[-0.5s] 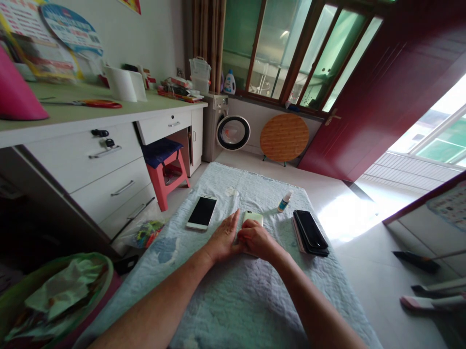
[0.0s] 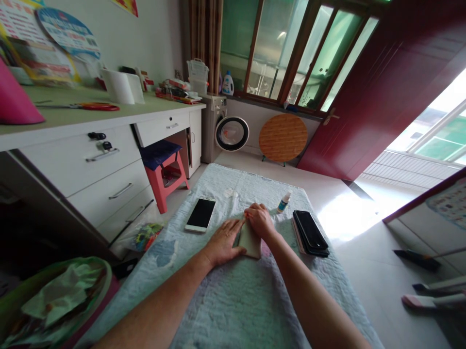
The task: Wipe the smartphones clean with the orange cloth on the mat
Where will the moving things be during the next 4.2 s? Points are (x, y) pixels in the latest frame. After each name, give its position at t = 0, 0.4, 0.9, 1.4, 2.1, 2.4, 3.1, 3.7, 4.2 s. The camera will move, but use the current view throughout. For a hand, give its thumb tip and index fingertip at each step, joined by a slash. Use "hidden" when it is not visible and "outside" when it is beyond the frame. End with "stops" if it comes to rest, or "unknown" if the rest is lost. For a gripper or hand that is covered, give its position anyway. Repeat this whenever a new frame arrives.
orange cloth: (248, 215) (262, 220) (260, 249) (261, 217) (266, 244) (275, 249) hidden hidden hidden
left hand: (244, 252)/(246, 221) (245, 252)/(247, 229) (246, 249)/(248, 230) (244, 250)/(246, 227) (244, 250)/(246, 228) (246, 254)/(246, 228) (245, 243)/(246, 227) (245, 234)/(243, 225) (244, 229)/(237, 217)
right hand: (248, 214)/(245, 217) (262, 220)/(259, 223) (257, 249)/(253, 253) (259, 216)/(255, 219) (265, 244)/(260, 247) (273, 246)/(271, 252) (272, 238)/(270, 242) (262, 240)/(260, 242) (260, 242)/(257, 245)

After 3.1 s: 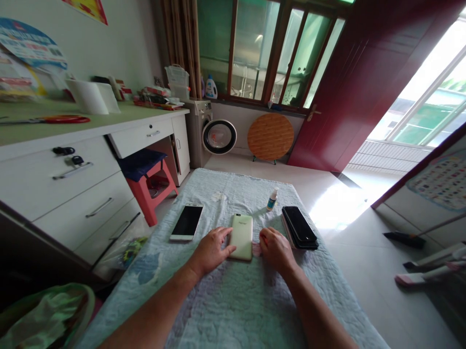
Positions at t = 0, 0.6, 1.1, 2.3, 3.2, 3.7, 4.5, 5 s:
gold-backed smartphone: (241, 238) (240, 238) (240, 238) (237, 235) (241, 231) (241, 228) (278, 216) (299, 223)
left hand: (234, 246)/(235, 230) (232, 237)/(231, 228) (232, 231)/(225, 220) (230, 229)/(229, 223) (235, 229)/(235, 225) (236, 233)/(237, 225) stops
right hand: (262, 237)/(260, 242) (252, 241)/(250, 243) (250, 243)/(247, 247) (248, 246)/(244, 247) (255, 231)/(250, 225) (256, 230)/(239, 235) (278, 230)/(286, 208) (296, 223)/(310, 219)

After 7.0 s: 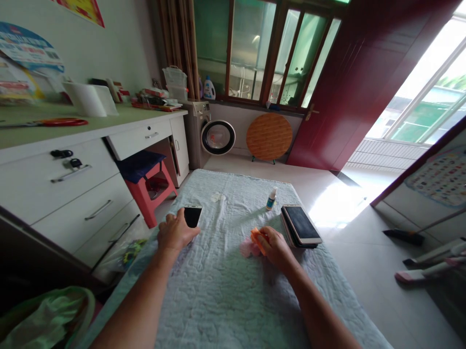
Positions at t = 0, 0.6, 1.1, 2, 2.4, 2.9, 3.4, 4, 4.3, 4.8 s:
white smartphone with black screen: (189, 223) (192, 221) (228, 231) (233, 236) (235, 236) stops
orange cloth: (258, 239) (260, 238) (259, 239) (259, 238) (259, 238) (249, 238) (251, 256) (251, 242) (246, 240) (243, 249)
left hand: (196, 226)/(182, 211) (199, 225)/(185, 206) (234, 240)/(224, 215) (232, 265)/(235, 226) (236, 260)/(236, 227) (241, 246)/(244, 240) (237, 242)/(242, 243) (236, 237)/(240, 236) (243, 244)/(242, 228) (237, 241)/(240, 226)
right hand: (257, 233)/(259, 242) (261, 231)/(262, 237) (258, 242)/(253, 240) (256, 238)/(253, 239) (259, 241)/(259, 240) (248, 238)/(244, 241) (247, 255)/(249, 252) (250, 246)/(249, 234) (249, 242)/(244, 230) (252, 243)/(250, 240)

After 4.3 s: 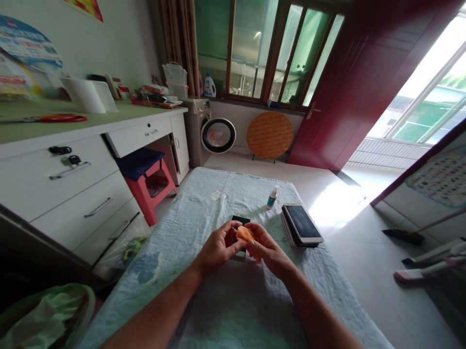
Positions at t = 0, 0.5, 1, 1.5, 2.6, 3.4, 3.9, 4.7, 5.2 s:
orange cloth: (248, 239) (246, 248) (246, 244) (244, 246) (239, 245) (258, 239) (245, 234) (244, 232) (248, 217)
left hand: (244, 243)/(243, 227) (237, 240)/(241, 225) (250, 247)/(250, 237) (246, 246)/(244, 242) (239, 239)/(235, 232) (238, 236)/(236, 232) (230, 236)/(229, 228) (239, 254)/(236, 232) (238, 257)/(236, 234)
right hand: (250, 241)/(245, 228) (253, 242)/(250, 239) (251, 242)/(247, 235) (246, 244)/(245, 234) (248, 248)/(244, 234) (256, 235)/(256, 234) (244, 240)/(238, 237) (242, 238)/(238, 237) (251, 221)/(245, 220)

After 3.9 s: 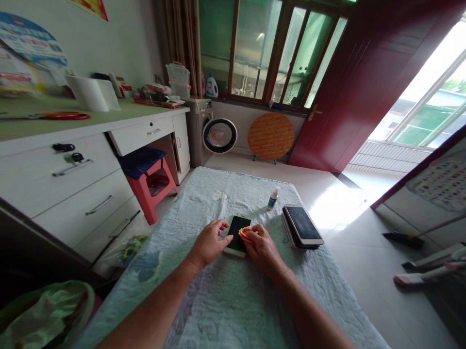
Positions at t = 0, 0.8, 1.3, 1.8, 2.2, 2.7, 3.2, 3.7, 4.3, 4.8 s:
orange cloth: (246, 235) (244, 233) (249, 218) (243, 224) (247, 216) (238, 214) (249, 216) (236, 215) (250, 217) (236, 216)
left hand: (231, 236)/(230, 228) (240, 255)/(237, 232) (239, 258)/(237, 235) (241, 257)/(241, 231) (240, 255)/(240, 233) (239, 255)/(240, 234) stops
right hand: (245, 240)/(239, 237) (243, 238)/(239, 238) (252, 222)/(246, 221) (246, 228)/(238, 225) (251, 218)/(245, 218) (241, 216)/(236, 216) (254, 218)/(249, 221) (235, 217)/(235, 218) (254, 217)/(249, 220) (239, 217)/(235, 219)

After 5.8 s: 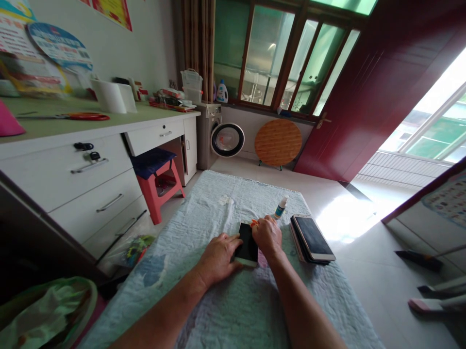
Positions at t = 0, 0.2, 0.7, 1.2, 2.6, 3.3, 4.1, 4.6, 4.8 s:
orange cloth: (255, 224) (251, 224) (243, 223) (256, 224) (240, 233) (242, 230) (250, 225) (243, 239) (253, 233)
right hand: (257, 224)/(257, 229) (254, 225)/(252, 229) (248, 225)/(242, 226) (259, 226)/(257, 230) (242, 234)/(235, 238) (244, 231)/(239, 235) (251, 229)/(249, 227) (245, 239)/(240, 245) (254, 233)/(251, 239)

